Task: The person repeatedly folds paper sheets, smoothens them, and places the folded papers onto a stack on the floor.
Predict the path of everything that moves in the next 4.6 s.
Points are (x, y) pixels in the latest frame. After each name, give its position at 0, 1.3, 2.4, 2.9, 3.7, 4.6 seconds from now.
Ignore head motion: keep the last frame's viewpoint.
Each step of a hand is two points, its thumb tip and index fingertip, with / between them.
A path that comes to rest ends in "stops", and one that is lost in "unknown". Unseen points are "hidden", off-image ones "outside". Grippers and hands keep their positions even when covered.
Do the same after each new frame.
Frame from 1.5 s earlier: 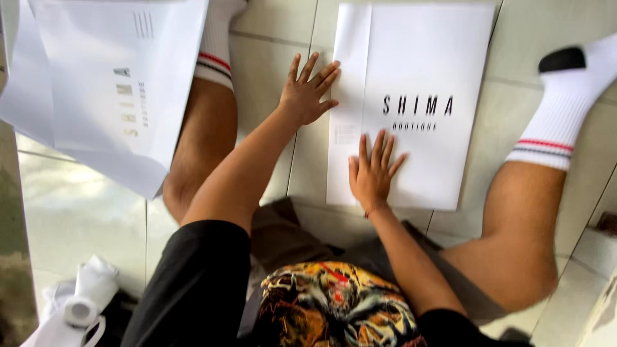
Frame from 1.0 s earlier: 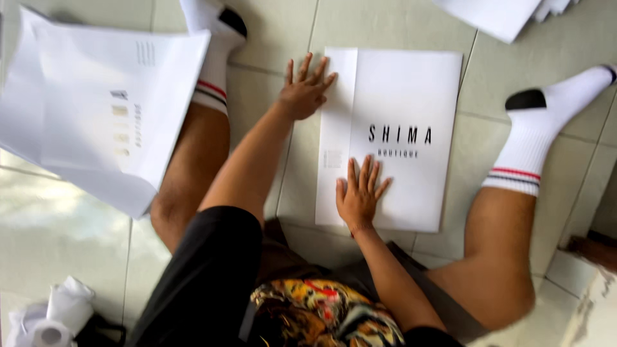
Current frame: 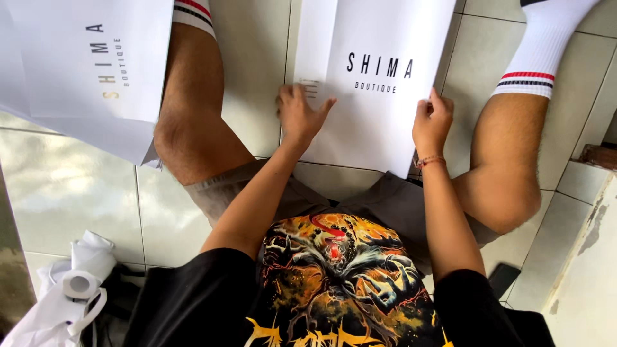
white SHIMA Boutique paper sheet: (371, 67) (382, 59) (391, 71) (381, 62) (378, 55) (371, 70)
left hand: (334, 101)/(308, 88) (319, 112)/(320, 97) (323, 105)/(317, 99) (319, 108)/(334, 93) (353, 131)/(347, 94) (350, 131)/(343, 97)
right hand: (420, 101)/(436, 88) (337, 61)/(338, 31) (325, 142)/(327, 117) (406, 101)/(413, 70) (401, 14)/outside (346, 173)/(360, 120)

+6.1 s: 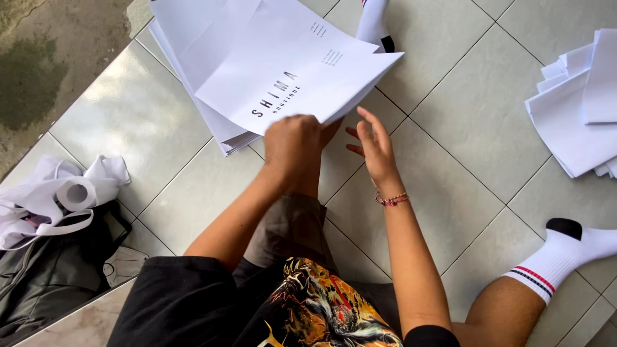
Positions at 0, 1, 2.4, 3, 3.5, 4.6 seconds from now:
white SHIMA Boutique paper sheet: (289, 72) (424, 182) (409, 198) (414, 197) (426, 205) (467, 216)
left hand: (310, 127)/(307, 134) (369, 129)/(364, 116) (372, 133)/(371, 126) (382, 124)/(376, 115) (450, 242)/(505, 202) (577, 305)/(576, 305)
right hand: (357, 124)/(359, 110) (486, 244)/(508, 232) (486, 243)/(475, 238) (489, 246)/(488, 245) (491, 273)/(499, 282) (589, 319)/(578, 312)

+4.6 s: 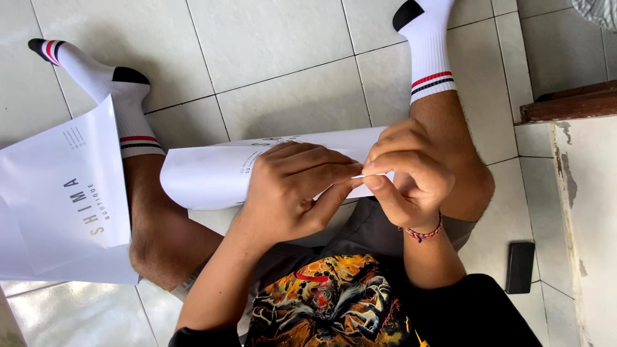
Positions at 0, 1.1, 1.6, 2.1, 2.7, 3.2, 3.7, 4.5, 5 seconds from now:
white SHIMA Boutique paper sheet: (270, 166) (309, 78) (294, 103) (285, 117) (281, 123) (287, 124) (320, 108) stops
left hand: (351, 176)/(355, 174) (239, 167)/(247, 164) (263, 181)/(238, 166) (240, 158)/(206, 153) (263, 166)/(206, 156) (264, 170)/(209, 159) (299, 236)/(297, 198) (256, 108)/(249, 83) (300, 216)/(293, 166)
right hand: (372, 173)/(371, 167) (384, 143)/(364, 132) (271, 166)/(256, 159) (314, 144)/(314, 117) (337, 112)/(346, 81) (304, 224)/(296, 178) (292, 169)/(291, 145) (295, 172)/(296, 144) (299, 168)/(298, 143)

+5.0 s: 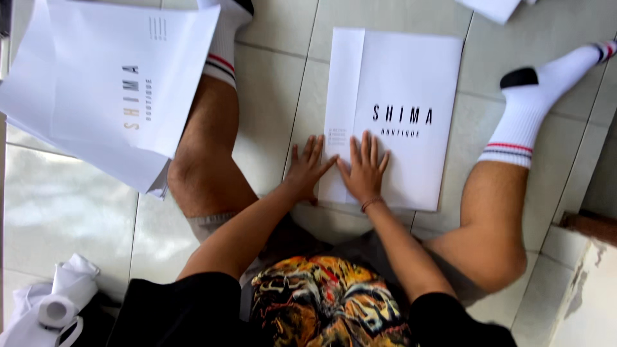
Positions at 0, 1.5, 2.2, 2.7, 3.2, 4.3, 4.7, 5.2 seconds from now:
white SHIMA Boutique paper sheet: (390, 118) (383, 129) (377, 137) (381, 134) (369, 127) (352, 123) stops
left hand: (319, 205)/(339, 156) (324, 149)/(321, 139) (322, 151)/(316, 143) (316, 148)/(316, 144) (314, 149)/(327, 139) (341, 161)/(333, 132) (343, 165)/(334, 137) (341, 160)/(332, 133)
right hand: (342, 161)/(354, 137) (337, 119)/(341, 97) (355, 68)/(359, 47) (316, 181)/(319, 159) (389, 158)/(400, 133) (382, 96)/(389, 76) (338, 207)/(354, 163) (345, 190)/(358, 174)

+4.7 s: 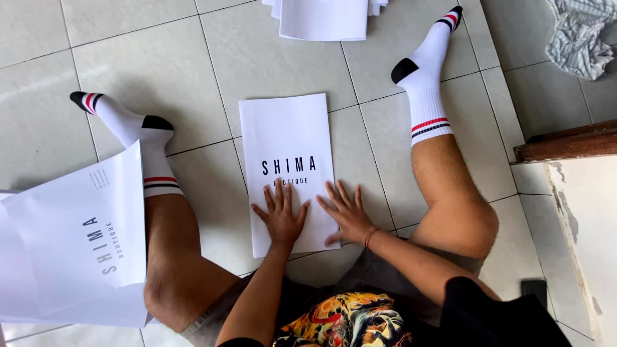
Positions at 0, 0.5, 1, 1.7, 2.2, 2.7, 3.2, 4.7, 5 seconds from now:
white SHIMA Boutique paper sheet: (288, 173) (288, 173) (267, 175) (232, 69) (232, 69) (232, 69) hidden hidden hidden
white SHIMA Boutique paper sheet: (82, 231) (82, 231) (82, 231) (96, 234) (100, 229) (145, 215) (279, 177) (302, 186) (291, 192)
left hand: (310, 203)/(290, 184) (305, 200)/(286, 182) (296, 198)/(285, 189) (159, 253)/(150, 253) (137, 257)/(140, 253) (140, 265)/(137, 254) (187, 217)/(169, 210) (216, 193)/(216, 194) (275, 200)/(246, 169)
right hand: (323, 242)/(317, 197) (323, 223)/(328, 203) (326, 213)/(330, 187) (274, 158)/(271, 146) (155, 223)/(149, 206) (190, 198)/(174, 152) (357, 169)/(360, 128) (370, 155)/(366, 157) (346, 183)/(362, 175)

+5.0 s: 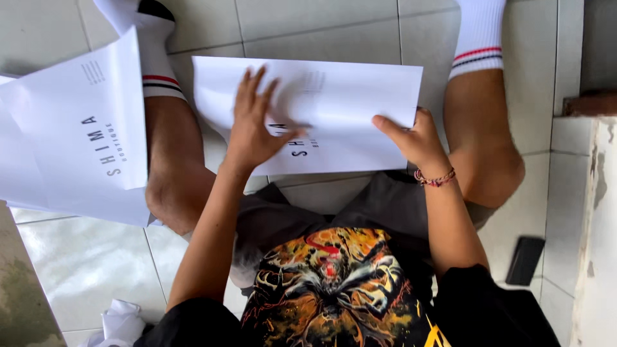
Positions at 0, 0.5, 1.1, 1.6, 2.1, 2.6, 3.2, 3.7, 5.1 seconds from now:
white SHIMA Boutique paper sheet: (308, 116) (309, 154) (312, 145) (350, 147) (360, 121) (342, 66) (324, 83) (319, 82) (357, 74)
left hand: (291, 120)/(262, 77) (313, 155)/(307, 133) (350, 164)/(338, 133) (401, 149)/(387, 146) (318, 103)/(262, 150) (267, 141)/(268, 136) (273, 128)/(242, 118) (291, 128)/(229, 114) (307, 163)/(300, 135)
right hand: (377, 109)/(396, 104) (413, 163)/(445, 136) (417, 160)/(414, 152) (486, 142)/(481, 133) (457, 112)/(513, 84) (372, 165)/(361, 150) (305, 122)/(306, 92) (398, 57)/(409, 31) (312, 133)/(317, 108)

